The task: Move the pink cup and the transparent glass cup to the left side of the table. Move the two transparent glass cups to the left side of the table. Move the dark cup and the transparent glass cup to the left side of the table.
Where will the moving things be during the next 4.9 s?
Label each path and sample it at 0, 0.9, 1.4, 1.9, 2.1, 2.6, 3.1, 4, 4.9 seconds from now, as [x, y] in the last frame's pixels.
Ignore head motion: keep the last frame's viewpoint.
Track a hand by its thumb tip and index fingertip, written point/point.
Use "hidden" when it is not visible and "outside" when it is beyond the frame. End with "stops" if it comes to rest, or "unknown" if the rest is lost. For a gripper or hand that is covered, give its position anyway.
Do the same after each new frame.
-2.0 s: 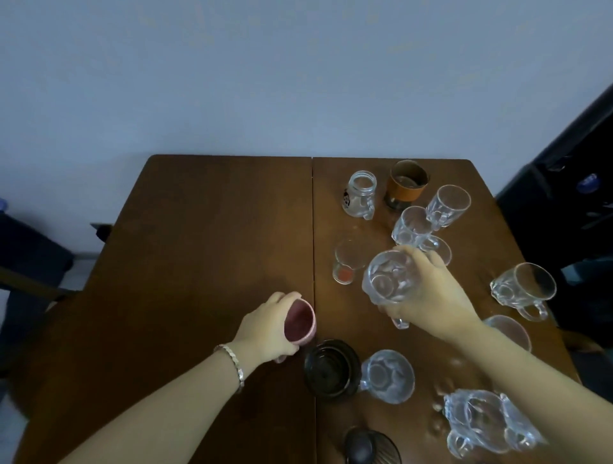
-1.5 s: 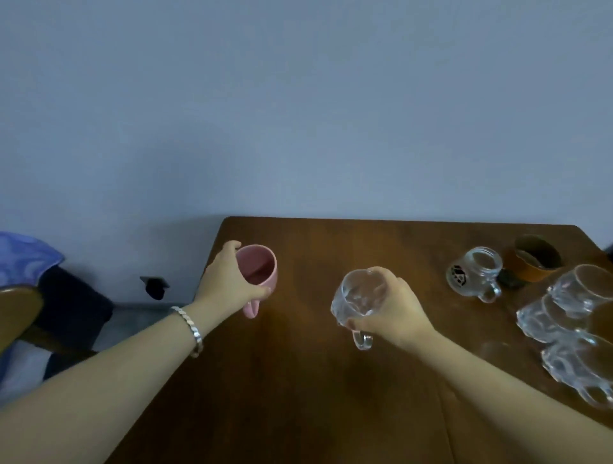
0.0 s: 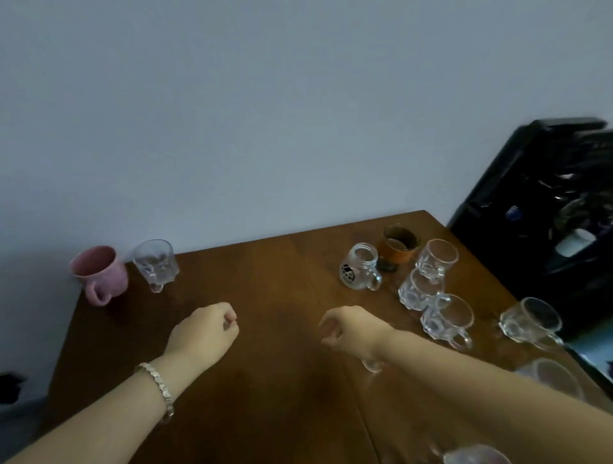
tall clear glass with red print: [374, 363] [381, 345] [316, 345] [204, 255] [208, 254] [202, 243] [200, 251] stops
clear faceted glass mug: [447, 320] [464, 338] [394, 331] [266, 281] [258, 264] [240, 247] stops
wide dark smoked glass cup: outside outside outside outside outside outside outside outside [70, 350]
clear faceted glass mug: [476, 456] [476, 456] [476, 456] [476, 456] [476, 456] [476, 456] [476, 456] outside [233, 419]
left hand: [236, 319]/[239, 318] [422, 364]/[384, 306] [345, 344]/[313, 307] [215, 254]/[191, 231] [213, 254]/[194, 232] [210, 249]/[201, 225] [302, 353]/[300, 348] outside/[432, 451] [113, 367]/[72, 339]
right hand: [322, 339]/[318, 325] [472, 354]/[467, 307] [395, 350]/[391, 291] [253, 291]/[268, 250] [246, 273]/[260, 237] [233, 259]/[255, 225] [420, 387]/[411, 368] outside/[536, 418] [235, 448]/[229, 368]

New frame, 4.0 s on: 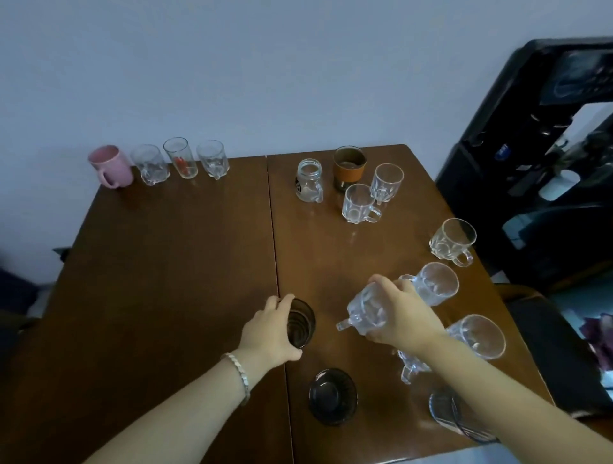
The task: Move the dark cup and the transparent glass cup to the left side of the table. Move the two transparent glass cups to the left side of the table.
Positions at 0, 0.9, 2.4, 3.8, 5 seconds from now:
wide dark smoked glass cup: [298, 323] [85, 198] [96, 200] stops
clear faceted glass mug: [368, 310] [179, 251] [135, 199] stops
clear faceted glass mug: [414, 363] hidden hidden [396, 329] [176, 190]
clear faceted glass mug: [434, 284] [434, 284] [434, 284] [496, 286] [217, 226]
left hand: [302, 353]/[293, 292] [96, 210]/[76, 193] [204, 251]/[207, 250] [418, 350]/[403, 297] [174, 197]/[165, 171]
right hand: [361, 331]/[367, 274] [160, 264]/[168, 223] [265, 276]/[268, 266] [484, 303]/[499, 251] [205, 233]/[211, 200]

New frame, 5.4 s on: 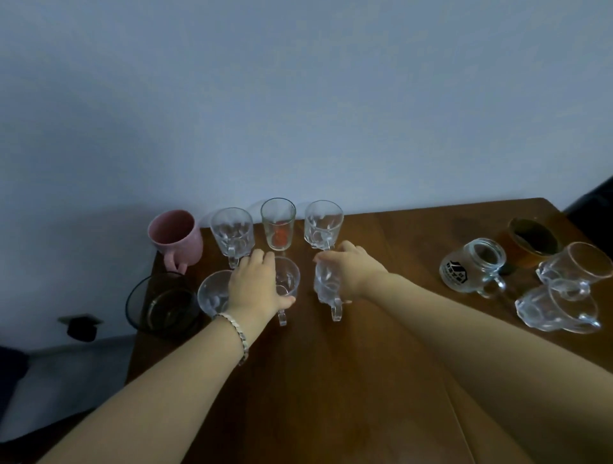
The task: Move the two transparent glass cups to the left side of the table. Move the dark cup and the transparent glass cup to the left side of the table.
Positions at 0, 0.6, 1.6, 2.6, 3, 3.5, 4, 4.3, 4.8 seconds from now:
dark ribbed glass tumbler: outside outside outside outside outside [152, 399] [149, 400] [146, 411] [146, 411]
clear faceted glass mug: hidden hidden outside outside outside outside [213, 384] [209, 387] [209, 387]
left hand: [296, 295]/[271, 249] [308, 309]/[290, 256] outside outside outside [168, 437]/[132, 372] [160, 427]/[130, 363] [161, 437]/[126, 362] outside
right hand: [339, 292]/[313, 252] [380, 336]/[356, 292] outside outside outside outside/[289, 409] [180, 422]/[229, 341] outside/[267, 411] outside

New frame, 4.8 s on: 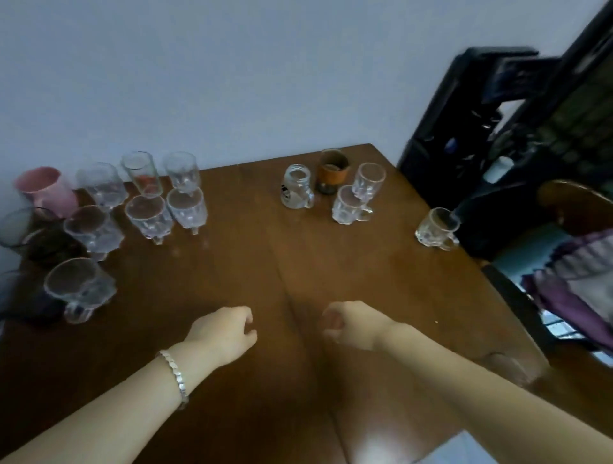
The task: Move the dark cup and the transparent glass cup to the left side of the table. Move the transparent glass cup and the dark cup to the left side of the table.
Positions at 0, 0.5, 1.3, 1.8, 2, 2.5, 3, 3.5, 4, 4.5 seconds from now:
yellowish clear glass mug: [438, 229] [438, 229] [440, 227] [426, 241] [406, 264] [200, 321] [158, 264] [159, 257] [147, 261] [147, 261]
dark ribbed glass tumbler: [502, 368] [500, 381] [530, 247] [519, 254] [494, 255] [319, 292] [225, 287] [191, 243] [195, 246] [195, 246]
left hand: [259, 326]/[256, 313] [411, 345]/[400, 333] [479, 230]/[440, 194] [462, 247]/[433, 226] [447, 274]/[418, 247] [221, 340]/[188, 298] [157, 280]/[139, 237] [157, 269]/[143, 229] [212, 238]/[213, 230] [307, 210]/[301, 203]
right hand: [323, 331]/[323, 313] [504, 411]/[479, 348] [522, 254]/[530, 221] [513, 263]/[515, 227] [489, 270]/[484, 228] [317, 313]/[307, 261] [211, 306]/[222, 256] [178, 261]/[195, 220] [285, 273]/[288, 264] [358, 216]/[344, 179]

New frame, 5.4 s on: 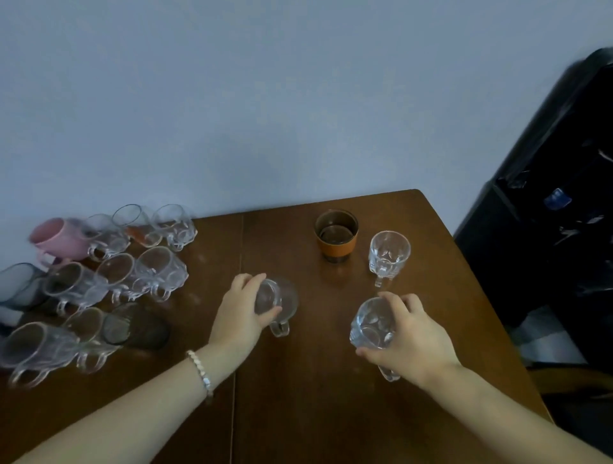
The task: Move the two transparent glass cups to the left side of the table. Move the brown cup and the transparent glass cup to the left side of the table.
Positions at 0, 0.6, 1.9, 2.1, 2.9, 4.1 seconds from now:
glass jar mug with black logo: [275, 301] outside outside outside stops
clear faceted glass mug: [374, 327] [158, 456] [12, 429] stops
brown cup with orange sleeve: [336, 235] [336, 235] [336, 235] [336, 235] [336, 235] [289, 313]
clear faceted glass mug: [388, 255] [388, 255] [388, 255] [388, 255] [385, 256] [380, 325]
left hand: [279, 305]/[266, 271] outside outside outside [287, 343]/[294, 326] [309, 331]/[272, 273]
right hand: [352, 347]/[374, 286] outside/[146, 411] outside/[29, 397] outside/[77, 437] [370, 276]/[397, 243] [365, 347]/[370, 285]

